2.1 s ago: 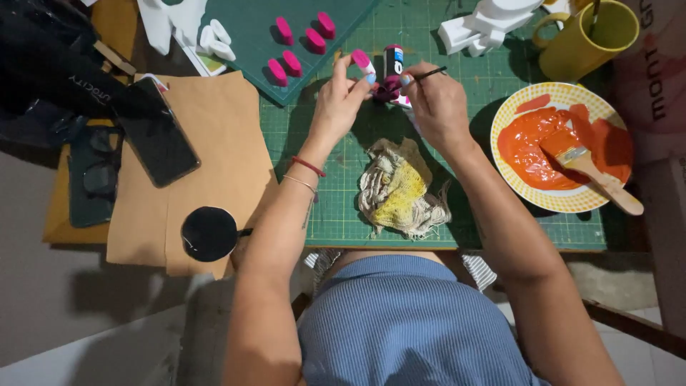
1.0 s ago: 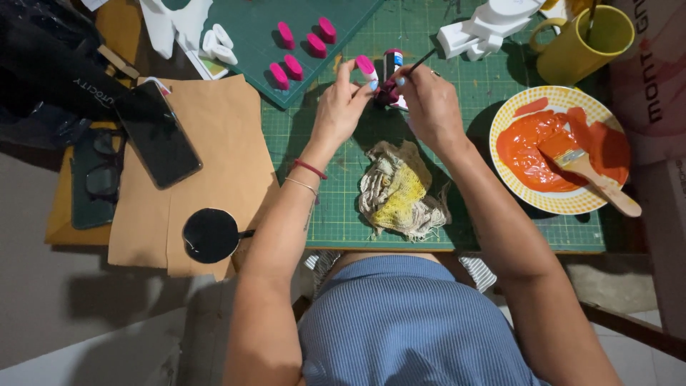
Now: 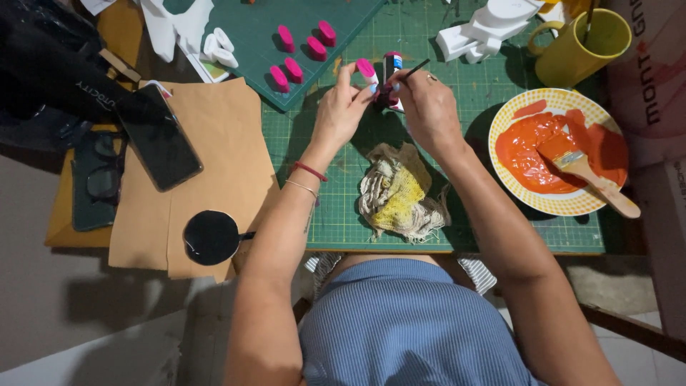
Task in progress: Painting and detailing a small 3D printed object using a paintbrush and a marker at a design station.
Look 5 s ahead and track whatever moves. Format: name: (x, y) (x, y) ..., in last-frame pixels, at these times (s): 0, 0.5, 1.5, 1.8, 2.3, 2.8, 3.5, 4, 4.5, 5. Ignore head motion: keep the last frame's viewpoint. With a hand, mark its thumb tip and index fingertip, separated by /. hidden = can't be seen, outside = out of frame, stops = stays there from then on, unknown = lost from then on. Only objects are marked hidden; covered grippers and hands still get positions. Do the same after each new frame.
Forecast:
small white and pink 3D printed piece: (367, 72) (367, 72) (383, 75) (384, 78) (386, 78) (382, 74) (385, 77) (366, 63) (380, 74) (382, 76)
thin black paintbrush: (407, 75) (410, 72) (490, 51) (490, 52) (494, 53) (491, 59) (489, 68) (439, 103) (406, 131) (405, 130)
left hand: (372, 89)/(361, 69) (374, 88)/(359, 68) (383, 98)/(385, 59) (382, 101)/(383, 61) (385, 103)/(387, 62) (381, 98)/(384, 60) (382, 102)/(387, 62) (367, 82)/(360, 52) (382, 91)/(373, 63) (384, 92)/(377, 64)
right hand: (398, 82)/(393, 82) (400, 81)/(395, 81) (489, 49)/(473, 50) (493, 49)/(478, 48) (493, 52)/(476, 49) (493, 58)/(482, 55) (490, 61)/(468, 66) (429, 96)/(419, 97) (411, 146)/(406, 137) (402, 142)/(401, 133)

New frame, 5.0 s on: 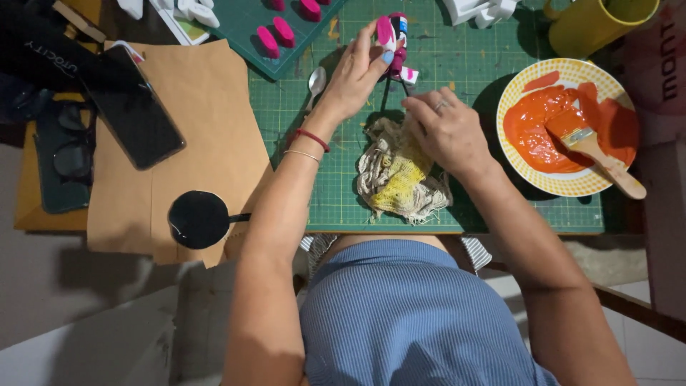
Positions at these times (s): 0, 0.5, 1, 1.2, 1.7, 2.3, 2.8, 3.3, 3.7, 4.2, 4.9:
small white and pink 3D printed piece: (386, 34) (384, 33) (376, 19) (373, 18) (372, 19) (369, 20) (373, 24) (382, 30) (382, 33) (377, 28) (370, 22)
thin black paintbrush: (411, 99) (449, 85) (489, 42) (493, 10) (492, 24) (488, 22) (488, 22) (495, 26) (494, 22) (498, 22) (476, 37)
left hand: (388, 54)/(380, 21) (384, 54)/(381, 22) (379, 43)/(377, 7) (374, 48)/(380, 12) (370, 50)/(378, 4) (367, 51)/(376, 6) (371, 56)/(374, 6) (375, 60)/(387, 18) (378, 63)/(387, 20) (373, 60)/(384, 12) (369, 54)/(373, 3)
right hand: (407, 111)/(407, 102) (445, 85)/(435, 78) (504, 40)/(496, 38) (497, 9)/(490, 7) (495, 26)/(486, 18) (494, 25)/(488, 19) (495, 22)/(488, 19) (493, 26)/(484, 23) (499, 22)/(488, 16) (503, 22)/(495, 17) (483, 36)/(474, 30)

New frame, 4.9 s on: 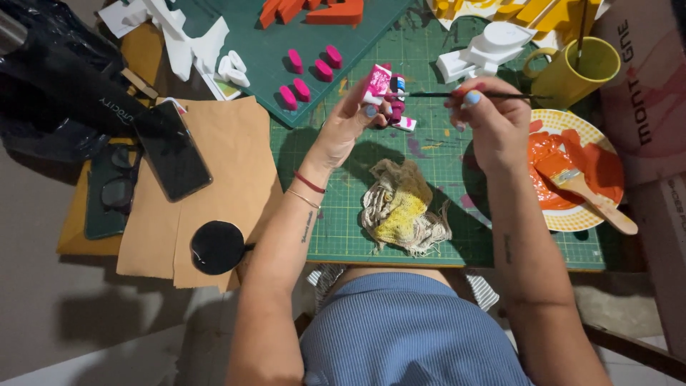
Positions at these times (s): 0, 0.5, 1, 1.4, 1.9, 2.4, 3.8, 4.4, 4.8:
left hand: (375, 109)/(379, 70) (371, 104)/(373, 69) (369, 106)/(369, 73) (370, 104)/(373, 70) (374, 106)/(380, 76) (376, 103)/(376, 72) (373, 102)/(376, 86) stops

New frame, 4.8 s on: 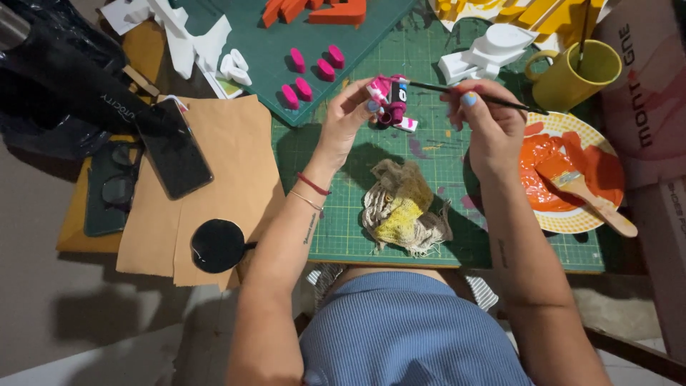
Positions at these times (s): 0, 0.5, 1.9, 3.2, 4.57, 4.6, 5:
small white and pink 3D printed piece: (379, 89) (378, 88) (375, 89) (379, 77) (401, 101) stops
thin black paintbrush: (466, 95) (466, 101) (472, 104) (479, 96) (420, 152) stops
left hand: (377, 102)/(380, 83) (375, 102)/(377, 82) (375, 101)/(376, 80) (376, 92)/(370, 80) (393, 110)/(389, 99) stops
right hand: (467, 95)/(458, 89) (465, 99)/(457, 96) (475, 103)/(459, 102) (483, 91)/(468, 90) (419, 164)/(415, 155) stops

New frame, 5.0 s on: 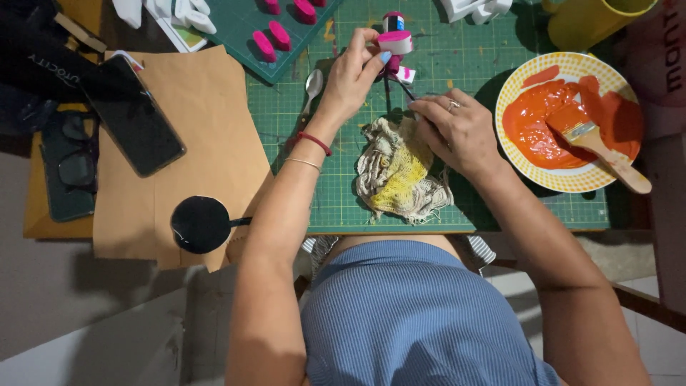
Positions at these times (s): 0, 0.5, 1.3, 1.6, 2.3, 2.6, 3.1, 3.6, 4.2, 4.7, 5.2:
small white and pink 3D printed piece: (394, 42) (392, 40) (369, 16) (370, 19) (368, 17) (367, 17) (366, 16) (361, 8) (360, 6) (358, 9) (363, 12)
thin black paintbrush: (418, 105) (457, 110) (455, 70) (457, 71) (453, 75) (456, 75) (454, 76) (451, 71) (415, 80) (442, 89) (414, 100)
left hand: (384, 56)/(379, 40) (383, 53)/(379, 41) (362, 32)/(361, 16) (362, 36)/(362, 17) (361, 34)/(360, 15) (359, 34)/(359, 14) (359, 31)/(357, 14) (356, 25)/(350, 18) (357, 26)/(350, 27) (351, 33)/(347, 24) (356, 34)/(351, 25)
right hand: (418, 115)/(411, 106) (450, 101)/(439, 100) (451, 61)/(439, 59) (452, 64)/(438, 60) (446, 71)/(434, 67) (454, 68)/(439, 67) (447, 67)/(433, 64) (448, 67)/(436, 63) (413, 85)/(401, 76) (434, 96)/(432, 88) (406, 175)/(413, 114)

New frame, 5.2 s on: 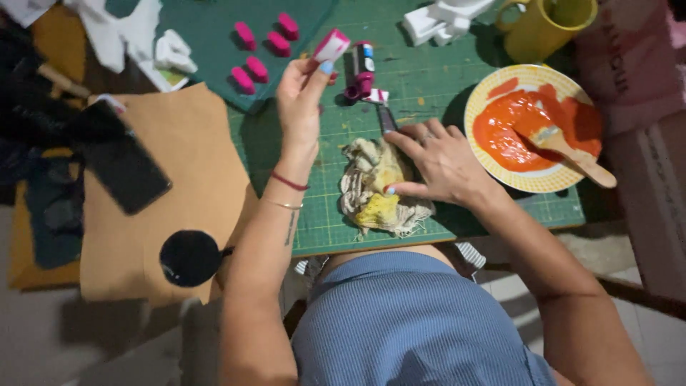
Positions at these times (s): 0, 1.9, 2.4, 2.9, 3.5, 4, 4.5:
small white and pink 3D printed piece: (331, 47) (330, 45) (333, 37) (189, 87) (61, 132) (53, 130) hidden
left hand: (327, 67)/(322, 60) (329, 60)/(322, 59) (324, 68)/(323, 57) (61, 89)/(45, 93) (69, 148)/(62, 142) (62, 143)/(59, 136) outside

